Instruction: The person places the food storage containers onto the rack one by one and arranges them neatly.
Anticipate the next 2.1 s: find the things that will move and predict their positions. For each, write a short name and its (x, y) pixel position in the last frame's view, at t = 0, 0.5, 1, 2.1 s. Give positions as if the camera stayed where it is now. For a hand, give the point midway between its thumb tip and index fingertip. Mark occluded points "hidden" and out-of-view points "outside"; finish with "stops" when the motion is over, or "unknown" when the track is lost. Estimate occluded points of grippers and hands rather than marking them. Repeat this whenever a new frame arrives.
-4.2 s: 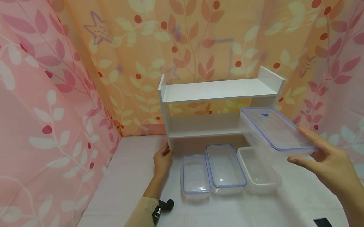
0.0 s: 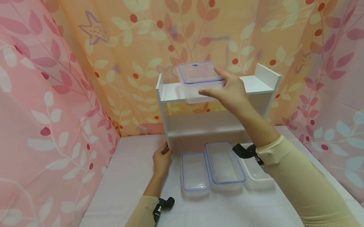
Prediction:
clear container with blue-rimmed lid and blue vent: (200, 80) (193, 78) (190, 77) (183, 80)
right hand: (206, 78) (198, 76) (194, 75) (187, 77)

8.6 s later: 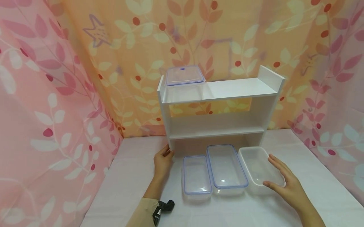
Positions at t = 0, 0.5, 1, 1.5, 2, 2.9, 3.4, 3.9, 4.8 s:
clear container with white-rimmed lid: (260, 169) (260, 169) (260, 169) (260, 169) (261, 169) (262, 169) (263, 168) (264, 165) (263, 160)
right hand: (267, 174) (268, 178) (268, 179) (268, 179) (268, 179) (270, 178) (273, 176) (275, 174) (274, 170)

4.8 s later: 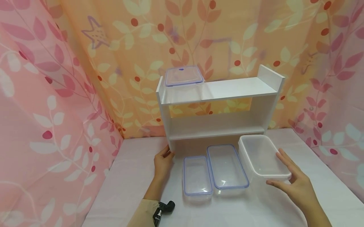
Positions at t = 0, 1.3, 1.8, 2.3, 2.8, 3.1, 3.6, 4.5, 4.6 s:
clear container with white-rimmed lid: (263, 160) (263, 151) (263, 147) (270, 140) (273, 132) (276, 125) (278, 114) (272, 95) (270, 94)
right hand: (275, 170) (275, 161) (276, 157) (283, 150) (288, 142) (292, 135) (296, 120) (287, 97) (286, 96)

